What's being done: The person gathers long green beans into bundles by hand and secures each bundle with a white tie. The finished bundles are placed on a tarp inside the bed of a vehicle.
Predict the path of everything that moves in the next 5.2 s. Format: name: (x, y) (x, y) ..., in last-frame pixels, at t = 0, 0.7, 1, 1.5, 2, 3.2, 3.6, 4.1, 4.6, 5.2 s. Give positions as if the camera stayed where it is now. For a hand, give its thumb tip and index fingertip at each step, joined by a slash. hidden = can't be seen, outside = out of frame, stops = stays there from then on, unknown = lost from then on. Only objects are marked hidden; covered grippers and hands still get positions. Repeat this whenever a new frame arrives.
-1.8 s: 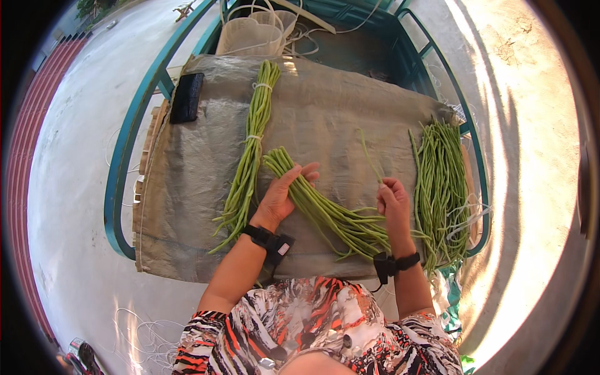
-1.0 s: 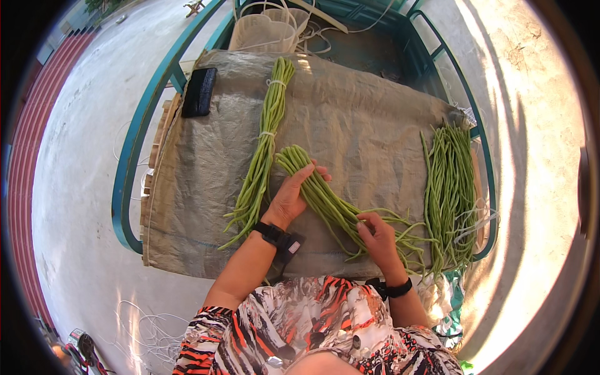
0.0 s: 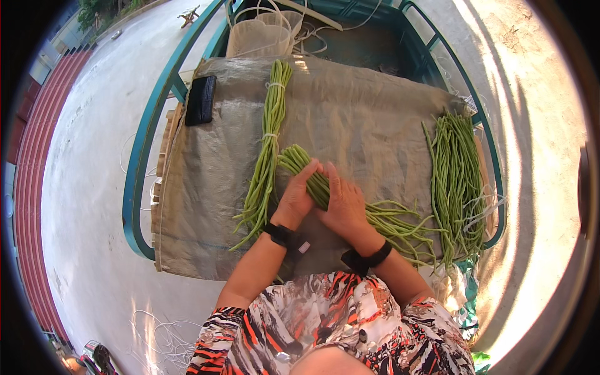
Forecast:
bundle of long green beans: (333, 199) (333, 194) (332, 199) (338, 209) (336, 209) (338, 198) (337, 201) (335, 199) (334, 203) (344, 206)
single long green bean: (431, 147) (431, 147) (431, 147) (428, 156) (420, 157) (339, 186) (340, 181) hidden hidden hidden
left hand: (316, 161)/(317, 163) (326, 173)/(337, 163) (317, 170)/(317, 169) (314, 165)/(317, 163) (314, 164)/(317, 163) (316, 167)/(319, 159) (319, 168)/(323, 160) (319, 169)/(330, 164) (319, 169)/(324, 166) (322, 165)/(320, 169)
right hand: (321, 205)/(333, 163) (322, 197)/(336, 164) (333, 199)/(342, 178) (424, 164)/(432, 163) (417, 161)/(424, 163) (345, 195)/(347, 190) (350, 192)/(353, 190) (350, 202)/(353, 196) (352, 206)/(355, 201) (378, 219)/(382, 214)

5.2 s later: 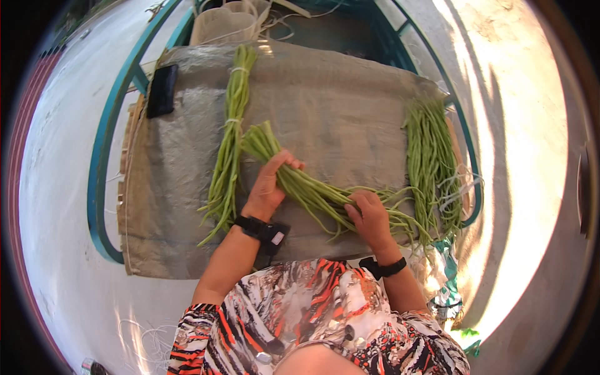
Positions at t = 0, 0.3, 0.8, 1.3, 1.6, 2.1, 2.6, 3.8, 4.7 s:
bundle of long green beans: (311, 191) (310, 197) (314, 197) (309, 198) (307, 198) (308, 196) (306, 199) (311, 198) (321, 200)
white plastic tie: hidden hidden (457, 184) (458, 176) (409, 151) (304, 137) (306, 151) (273, 175) (270, 172)
left hand: (285, 149)/(284, 154) (278, 149)/(276, 157) (282, 150)/(284, 149) (277, 154)/(280, 150) (279, 154)/(281, 146) (288, 155)/(289, 150) (294, 155)/(296, 145) (298, 154)/(299, 145) (296, 157)/(293, 148)
right hand: (349, 202)/(353, 196) (377, 208)/(379, 211) (454, 188)/(460, 185) (454, 177)/(455, 178) (407, 154)/(411, 139) (324, 132)/(317, 129) (315, 154)/(306, 156) (267, 176)/(263, 172) (253, 149)/(253, 146)

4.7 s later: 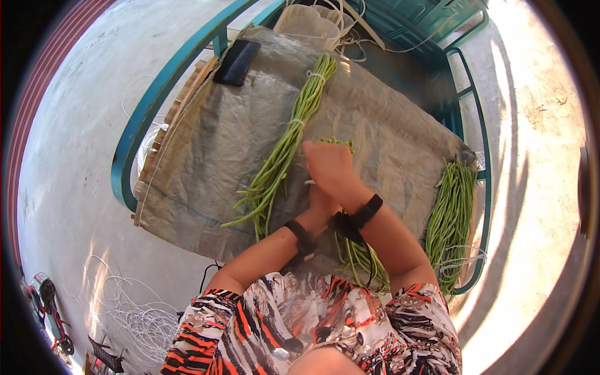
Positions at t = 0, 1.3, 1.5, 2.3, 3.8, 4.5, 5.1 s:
bundle of long green beans: (345, 225) (336, 212) (336, 213) (330, 213) (331, 222) (335, 216) (336, 216)
white plastic tie: (310, 182) (332, 162) (335, 162) (337, 164) (325, 180) (328, 181) (328, 168)
left hand: (338, 178)/(337, 169) (327, 169)/(329, 163) (327, 169)/(327, 164) (328, 172)/(325, 168) (324, 173)/(319, 171) (326, 172)/(330, 168) (327, 173)/(329, 170)
right hand: (306, 155)/(306, 153) (342, 151)/(345, 139) (345, 152)/(349, 140) (345, 154)/(348, 141) (329, 190)/(328, 186) (337, 166)/(336, 160) (333, 170)/(333, 165)

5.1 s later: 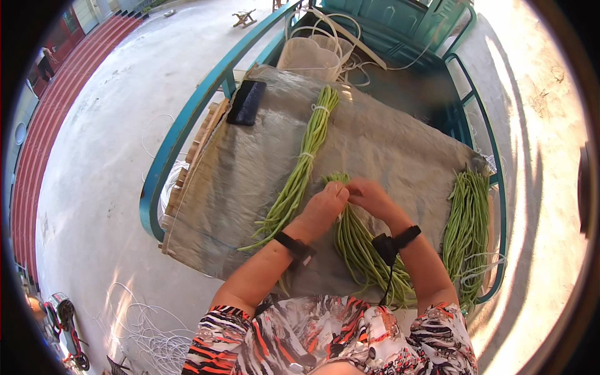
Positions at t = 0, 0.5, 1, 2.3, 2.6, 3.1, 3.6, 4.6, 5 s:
bundle of long green beans: (352, 239) (350, 239) (354, 238) (355, 236) (355, 235) (356, 234) (352, 233) (353, 218) (371, 216)
white plastic tie: (342, 194) (336, 201) (339, 201) (346, 200) (345, 197) (346, 197) (343, 199) (352, 196) (372, 172)
left hand: (341, 199)/(343, 196) (336, 197)/(336, 193) (338, 196)/(336, 195) (348, 204)/(339, 199) (349, 201)/(340, 189) (346, 199)/(335, 185) (337, 179)/(328, 178) (343, 179)/(332, 181) (371, 200)/(365, 190)
right hand: (348, 196)/(347, 191) (343, 196)/(344, 191) (348, 196)/(347, 191) (350, 180)/(355, 181) (346, 184)/(352, 185) (355, 174)/(354, 177) (342, 181)/(342, 178) (340, 207)/(358, 185) (372, 178)/(368, 172)

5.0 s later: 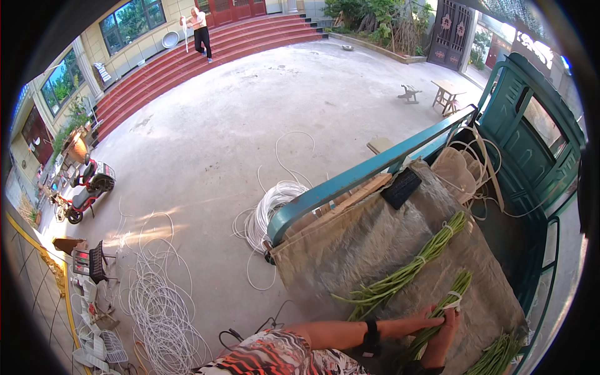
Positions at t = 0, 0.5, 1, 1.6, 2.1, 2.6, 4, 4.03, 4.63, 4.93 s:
bundle of long green beans: (429, 331) (426, 330) (445, 325) (430, 333) (437, 305) (422, 289) (422, 291) (421, 291) (415, 297) (414, 300)
white plastic tie: (453, 299) (444, 290) (474, 274) (478, 291) (487, 263) (467, 245) stops
left hand: (440, 319)/(437, 310) (426, 341)/(438, 321) (425, 354)/(439, 347) (417, 350)/(424, 349) (414, 338)/(420, 329) (405, 324)/(410, 313) (424, 298)/(425, 276) (423, 298)/(422, 276) (414, 296)/(422, 282) (418, 297)/(420, 280)
right hand: (451, 303)/(450, 297) (427, 317)/(432, 310) (467, 304)/(464, 295) (466, 301)/(464, 294) (460, 280)/(464, 274) (445, 257)/(443, 254) (410, 307)/(423, 301) (409, 308)/(422, 302) (435, 281)/(431, 290) (426, 277)/(428, 289)

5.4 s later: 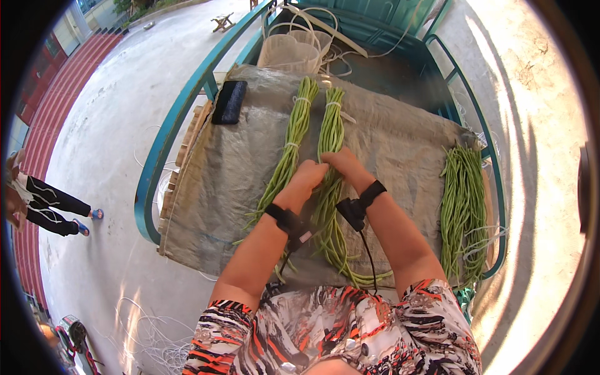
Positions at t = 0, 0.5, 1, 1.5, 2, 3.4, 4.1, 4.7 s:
bundle of long green beans: (329, 187) (330, 187) (328, 187) (319, 189) (313, 183) (321, 189) (327, 187) (322, 188)
white plastic tie: hidden hidden hidden hidden hidden (340, 182) (361, 174) (342, 168)
left hand: (323, 162)/(326, 167) (317, 154)/(321, 161) (326, 144)/(337, 150) (330, 161)/(334, 166) (328, 160)/(325, 164) (329, 162)/(336, 164) (336, 162)/(338, 169) (331, 162)/(336, 163)
right hand: (323, 152)/(327, 157) (321, 154)/(322, 159) (323, 143)/(326, 154) (335, 154)/(332, 160) (456, 218)/(465, 213) (364, 194)/(358, 192) (393, 183)/(388, 186) (352, 169)/(348, 174)

